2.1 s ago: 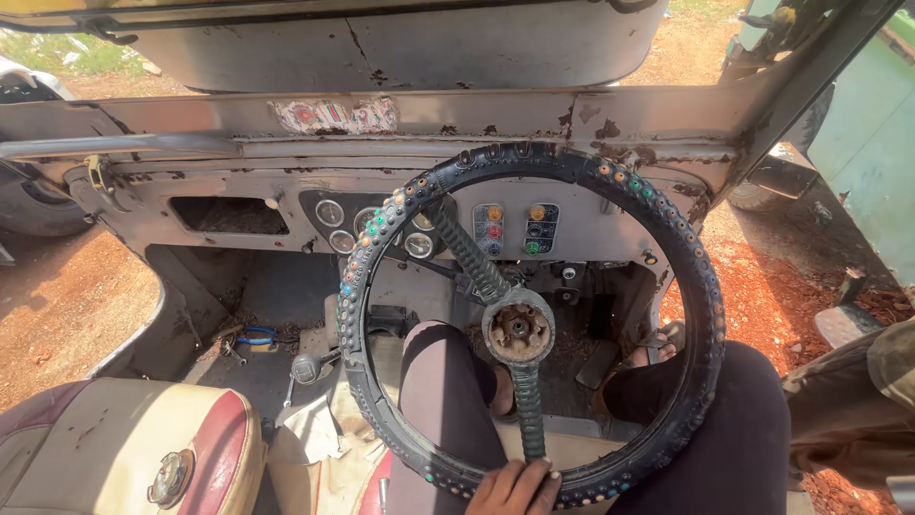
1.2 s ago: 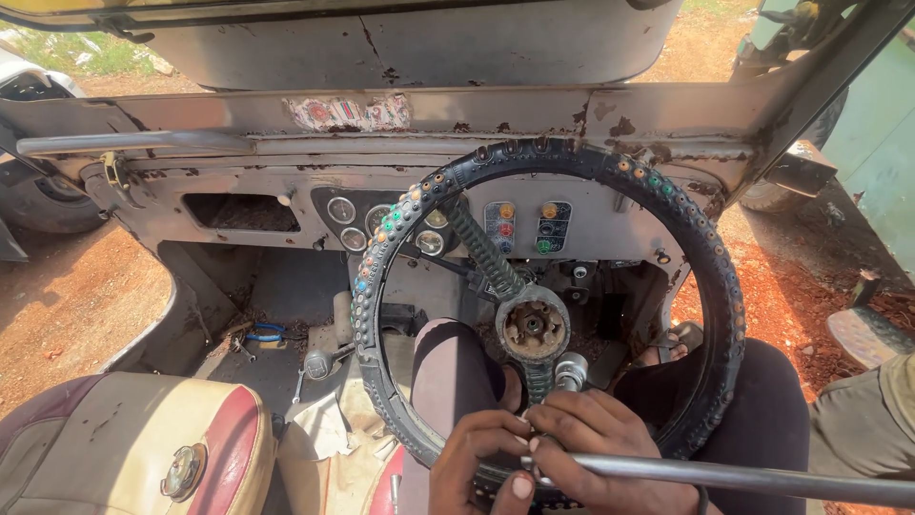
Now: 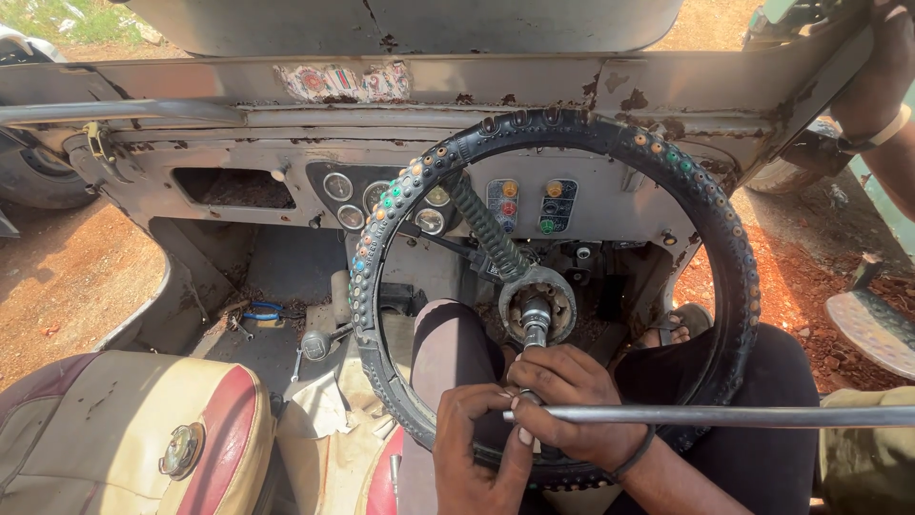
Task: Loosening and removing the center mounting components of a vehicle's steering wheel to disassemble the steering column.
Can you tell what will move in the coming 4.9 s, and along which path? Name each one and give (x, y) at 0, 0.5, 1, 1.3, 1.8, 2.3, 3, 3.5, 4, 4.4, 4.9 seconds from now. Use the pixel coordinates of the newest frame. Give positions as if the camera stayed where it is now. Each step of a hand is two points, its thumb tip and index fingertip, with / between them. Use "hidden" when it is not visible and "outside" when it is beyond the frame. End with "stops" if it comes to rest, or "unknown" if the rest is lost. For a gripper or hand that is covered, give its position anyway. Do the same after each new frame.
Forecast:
steel T-handle socket wrench: (593, 413) (591, 365) (579, 392) (553, 397) (556, 431) (758, 411) (610, 436) (592, 451) (593, 448) (634, 438) (571, 384)
left hand: (529, 424)/(509, 403) (555, 406)/(517, 360) (500, 404)/(499, 356) (488, 403)/(502, 358) (468, 372)/(494, 355) (550, 352)/(503, 287) (533, 335)/(521, 294) (575, 348)/(584, 279) (478, 309)/(483, 303) (485, 330)/(487, 310) (528, 345)/(498, 298)
right hand: (509, 402)/(520, 399) (535, 390)/(530, 371) (523, 408)/(508, 361) (555, 443)/(556, 379) (574, 451)/(547, 367) (733, 411)/(748, 390) (604, 457)/(612, 430) (592, 467)/(595, 426) (594, 464)/(596, 426) (620, 457)/(628, 401) (588, 393)/(568, 348)

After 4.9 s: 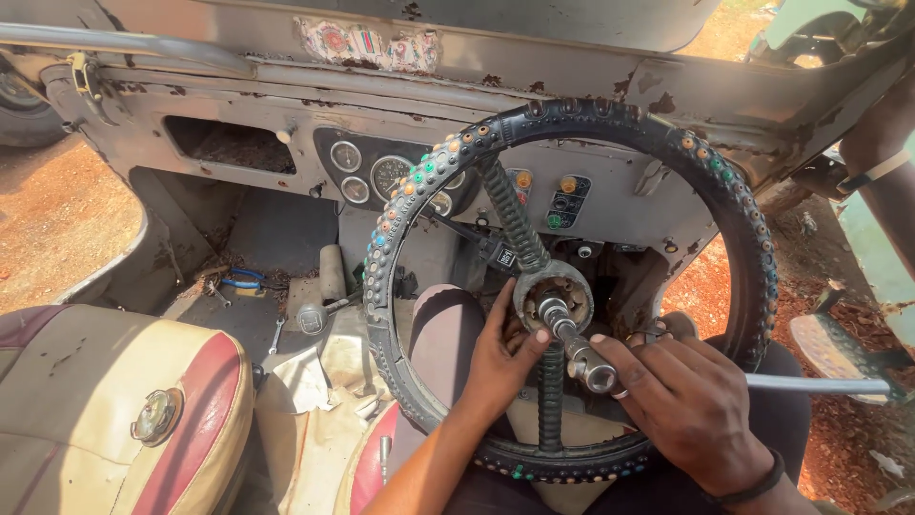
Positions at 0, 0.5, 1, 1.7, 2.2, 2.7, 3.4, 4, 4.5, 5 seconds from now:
steel T-handle socket wrench: (596, 373) (554, 410) (575, 396) (581, 372) (579, 374) (571, 376) (570, 378) (564, 379) (567, 372) (550, 380)
left hand: (544, 331)/(513, 281) (545, 331)/(511, 279) (551, 333)/(512, 278) (547, 327)/(511, 278) (546, 327)/(511, 279) (541, 320)/(509, 277) (544, 319)/(514, 270) (517, 378)/(507, 349) (494, 505)/(490, 513) (470, 488)/(460, 464)
right hand: (610, 384)/(600, 337) (566, 417)/(563, 361) (582, 403)/(589, 366) (572, 375)/(593, 345) (577, 383)/(572, 322) (557, 398)/(554, 331) (549, 389)/(565, 341) (530, 376)/(530, 366) (542, 357)/(552, 348) (529, 347)/(540, 320)

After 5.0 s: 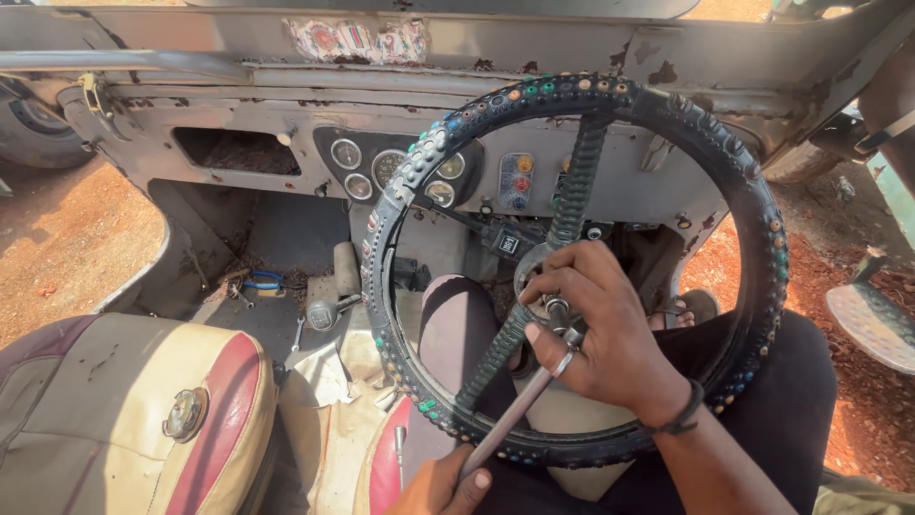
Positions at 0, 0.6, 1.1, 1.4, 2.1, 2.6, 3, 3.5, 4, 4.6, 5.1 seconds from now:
steel T-handle socket wrench: (552, 363) (506, 311) (506, 330) (527, 353) (561, 343) (564, 329) (548, 331) (554, 343) (569, 352) (570, 345) (572, 336)
left hand: (482, 473)/(473, 451) (420, 233)/(357, 203) (440, 256)/(404, 269) (505, 292)/(479, 306) (686, 277)/(689, 149) (511, 418)/(521, 398) (501, 425)/(478, 393) (411, 209)/(439, 233) (707, 139)/(657, 179) (553, 318)/(545, 312) (536, 434)/(550, 412)
right hand: (517, 330)/(529, 302) (512, 359)/(517, 313) (528, 365)/(519, 302) (523, 378)/(510, 325) (539, 324)/(594, 285) (526, 323)/(581, 265) (596, 290)/(627, 224) (647, 414)/(684, 410) (513, 404)/(496, 440) (552, 369)/(559, 361) (543, 341)/(572, 341)

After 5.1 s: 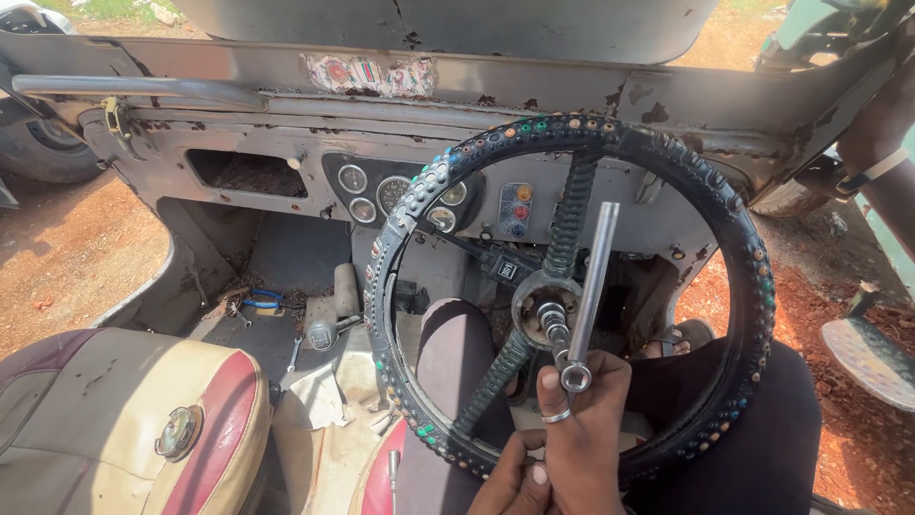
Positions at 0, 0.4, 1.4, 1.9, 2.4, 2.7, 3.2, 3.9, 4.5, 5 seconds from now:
steel T-handle socket wrench: (576, 365) (578, 375) (569, 370) (573, 379) (558, 398) (557, 398) (557, 386) (547, 370) (558, 381) (551, 368)
left hand: (539, 464)/(553, 443) (536, 461)/(566, 486) (530, 456)/(555, 488) (529, 457)/(545, 497) (464, 418)/(454, 435) (395, 396)/(440, 412) (420, 300)/(431, 343) (499, 211)/(487, 256) (640, 224)/(622, 225) (521, 448)/(538, 451)
right hand: (549, 369)/(576, 370) (680, 330)/(704, 315) (699, 286)/(719, 297) (591, 358)/(599, 297) (717, 214)/(678, 234) (711, 212)/(674, 225) (737, 217)/(696, 226) (735, 219)/(694, 229) (716, 206)/(676, 216) (705, 189)/(665, 206)

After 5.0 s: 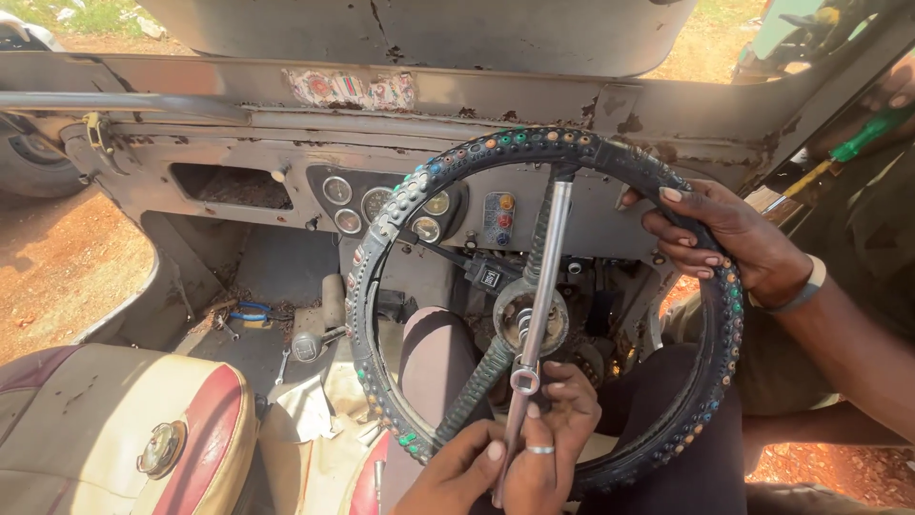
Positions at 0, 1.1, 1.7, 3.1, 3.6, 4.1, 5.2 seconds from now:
steel T-handle socket wrench: (526, 369) (539, 371) (534, 374) (538, 394) (537, 385) (518, 374) (530, 378)
left hand: (499, 450)/(518, 453) (514, 357)/(475, 379) (477, 263)/(457, 287) (377, 431)/(413, 405) (314, 374)/(360, 360) (362, 165)/(396, 195) (690, 195)/(670, 192)
right hand: (665, 190)/(629, 208) (684, 218)/(652, 233) (674, 205)/(641, 217) (659, 195)/(625, 213) (677, 207)/(645, 225) (691, 223)/(656, 234) (675, 197)/(665, 226)

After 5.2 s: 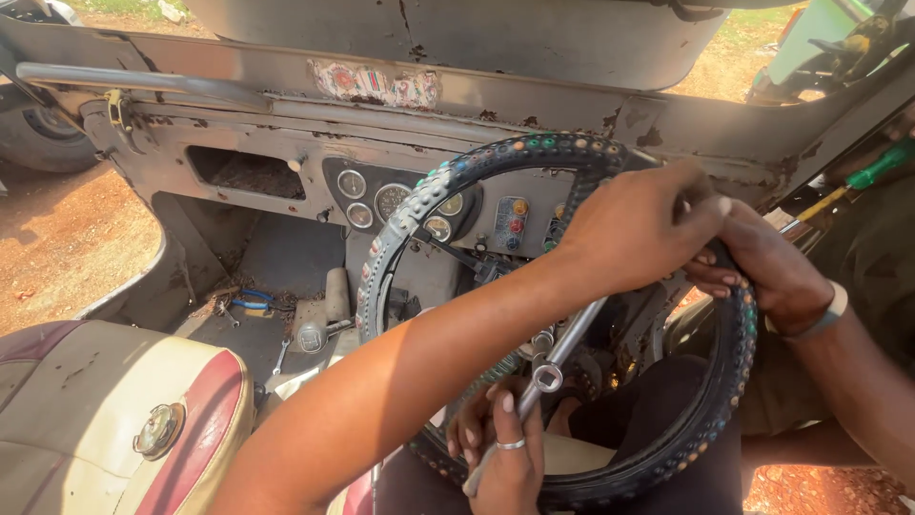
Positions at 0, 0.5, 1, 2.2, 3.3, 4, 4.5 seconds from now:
steel T-handle socket wrench: (548, 372) (554, 347) (545, 378) (544, 369) (545, 385) (553, 382) (563, 388)
left hand: (720, 202)/(699, 199) (589, 350)/(586, 376) (599, 305)/(569, 358) (492, 436)/(504, 482) (366, 346)/(400, 388) (608, 202)/(567, 244) (521, 237)/(523, 283)
right hand: (700, 205)/(688, 232) (676, 193)/(642, 213) (676, 189)/(642, 207) (562, 338)/(590, 278) (597, 425)/(645, 408) (718, 250)/(689, 267) (568, 424)/(581, 376)

